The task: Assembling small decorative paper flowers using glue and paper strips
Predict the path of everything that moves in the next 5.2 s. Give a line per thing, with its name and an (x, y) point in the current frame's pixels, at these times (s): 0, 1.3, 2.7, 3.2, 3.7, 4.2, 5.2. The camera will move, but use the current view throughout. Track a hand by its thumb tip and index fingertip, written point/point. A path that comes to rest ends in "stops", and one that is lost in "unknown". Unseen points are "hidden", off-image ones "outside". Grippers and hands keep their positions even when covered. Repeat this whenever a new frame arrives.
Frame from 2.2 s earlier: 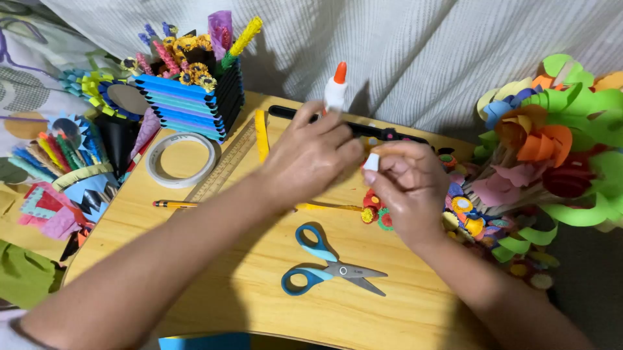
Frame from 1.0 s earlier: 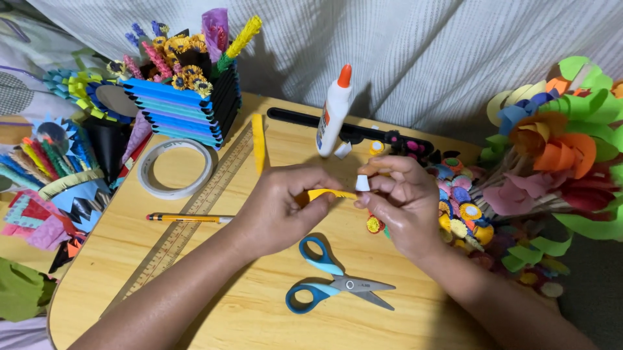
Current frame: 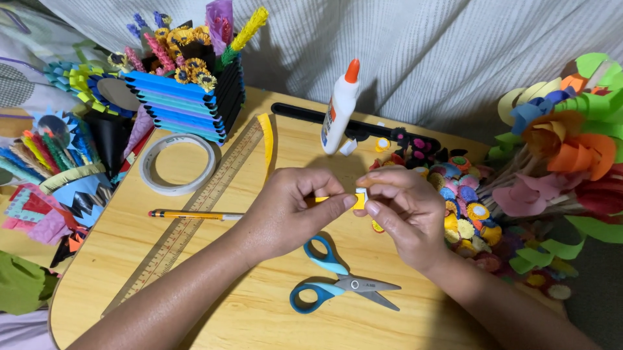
yellow fringed paper strip: (322, 199) (327, 199) (329, 197) (330, 198) (357, 208) (341, 195) (344, 194)
left hand: (346, 200)/(342, 211) (348, 194)/(349, 199) (348, 194)/(338, 198) (348, 193)/(334, 199) (350, 198)/(366, 188) (352, 197)/(356, 192) (358, 199)/(335, 190)
right hand: (372, 207)/(372, 180) (360, 202)/(366, 185) (364, 197)/(377, 161) (364, 199)/(378, 154) (365, 205)/(369, 167) (364, 203)/(366, 195) (366, 197)/(359, 188)

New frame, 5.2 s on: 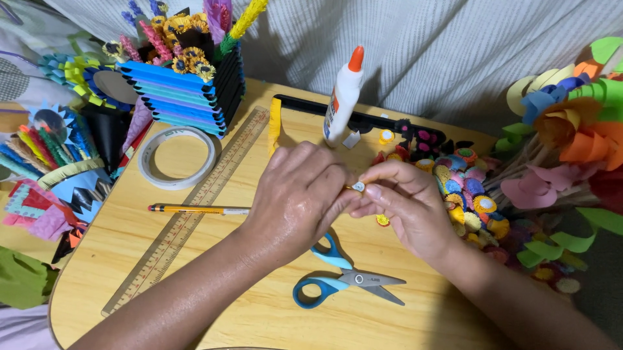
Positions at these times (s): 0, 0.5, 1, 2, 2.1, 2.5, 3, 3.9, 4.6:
yellow fringed paper strip: (348, 188) (339, 199) (332, 195) (333, 195) (334, 195) (333, 191) (336, 190) (334, 188) (347, 193)
small white paper roll: (358, 187) (358, 192) (358, 186) (361, 197) stops
left hand: (363, 193)/(338, 184) (358, 202)/(341, 188) (347, 197)/(338, 197) (351, 196)/(340, 196) (351, 195)/(338, 194) (351, 194)/(338, 192) (350, 191)/(340, 192) (354, 189)/(341, 188) (360, 201)/(375, 174)
right hand: (369, 191)/(362, 182) (368, 191)/(364, 185) (367, 186)/(366, 181) (366, 198)/(362, 193) (365, 198)/(363, 192) (357, 209)/(363, 190) (359, 207)/(361, 192) (361, 206)/(359, 188) (363, 208)/(363, 143)

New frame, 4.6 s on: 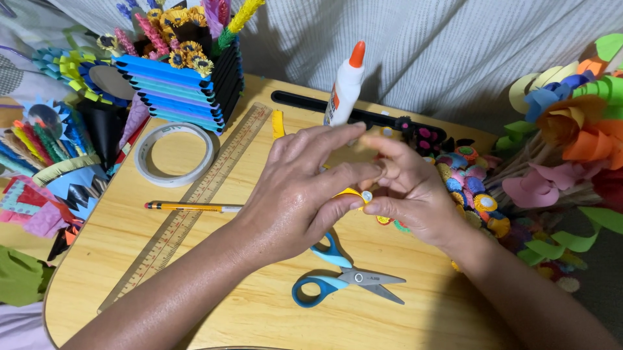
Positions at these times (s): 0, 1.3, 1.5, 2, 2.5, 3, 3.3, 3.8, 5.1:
yellow fringed paper strip: (348, 192) (335, 197) (338, 200) (333, 196) stops
left hand: (361, 200)/(377, 173) (364, 204)/(353, 198) (368, 206)/(356, 200) (363, 204)/(352, 195) (356, 198)/(348, 197) (362, 207)/(368, 198) (364, 206)/(368, 197) (367, 204)/(362, 191) (365, 208)/(369, 200)
right hand: (364, 207)/(364, 141) (359, 198)/(366, 188) (362, 199)/(367, 191) (364, 191)/(365, 183) (361, 195)/(365, 185) (358, 213)/(365, 192) (348, 211)/(364, 182) (366, 201)/(369, 184) (349, 220)/(366, 184)

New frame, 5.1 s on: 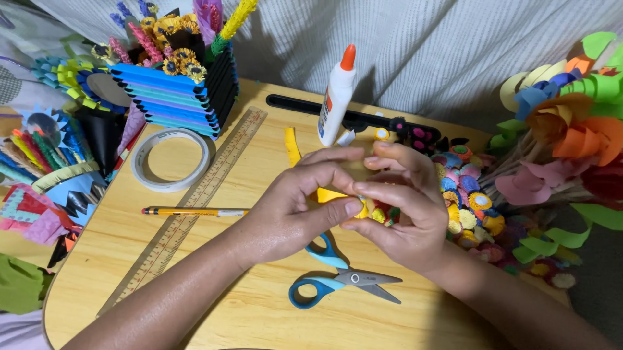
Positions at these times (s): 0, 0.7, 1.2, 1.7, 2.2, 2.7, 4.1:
yellow fringed paper strip: (328, 195) (322, 191) (318, 191) (316, 191) (352, 201) (355, 202) (321, 195)
left hand: (357, 208)/(361, 200) (352, 196)/(344, 197) (346, 195)/(339, 200) (344, 194)/(334, 201) (343, 194)/(328, 203) (347, 197)/(339, 204) (348, 202)/(343, 207)
right hand: (343, 220)/(358, 184) (352, 200)/(360, 181) (347, 204)/(359, 184) (344, 211)/(357, 185) (343, 213)/(354, 186) (345, 209)/(355, 187) (349, 210)/(358, 191)

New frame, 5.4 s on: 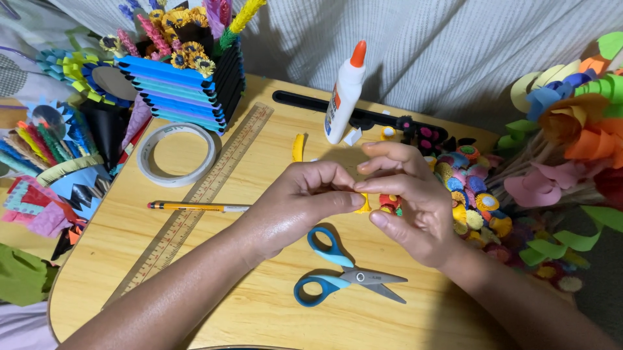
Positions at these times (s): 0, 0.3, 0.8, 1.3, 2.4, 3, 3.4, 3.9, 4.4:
yellow fringed paper strip: (363, 204) (363, 204) (363, 205) (335, 194) (346, 196) (345, 195) (333, 193) (335, 195) (328, 189)
left hand: (362, 198)/(353, 204) (361, 199)/(352, 203) (360, 199)/(354, 204) (365, 200)/(360, 194) (371, 204)/(366, 193) (370, 207)/(360, 189) (355, 203)/(352, 197) (359, 207)/(359, 197) (353, 195)/(347, 194)
right hand: (375, 214)/(360, 191) (374, 208)/(361, 190) (377, 202)/(359, 192) (380, 207)/(366, 185) (373, 202)/(373, 183) (372, 204)/(375, 188) (368, 206)/(378, 170) (368, 213)/(365, 188) (351, 214)/(365, 170)

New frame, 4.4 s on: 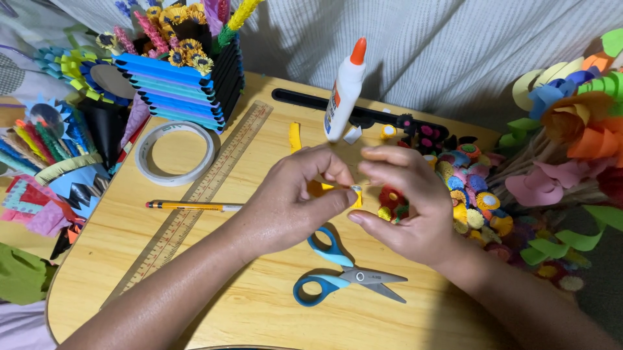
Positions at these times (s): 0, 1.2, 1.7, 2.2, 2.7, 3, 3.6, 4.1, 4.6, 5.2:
yellow fringed paper strip: (328, 188) (352, 201) (344, 207) (333, 194) (332, 197) (331, 197) (332, 198) (357, 206) (329, 195) (341, 198)
left hand: (353, 194)/(347, 192) (348, 190)/(341, 200) (347, 190)/(319, 206) (350, 204)/(344, 201) (356, 199)/(352, 202) (354, 199)/(356, 202) (349, 204)/(353, 207) (352, 196)/(355, 203) (356, 201)/(353, 206) (365, 203)/(359, 204)
right hand: (351, 213)/(365, 168) (350, 204)/(356, 187) (345, 217)/(347, 200) (361, 192)/(363, 184) (368, 187)/(370, 183) (367, 187)/(368, 183) (365, 190)/(367, 186) (354, 202)/(358, 189) (364, 197)/(368, 186) (373, 201)/(380, 195)

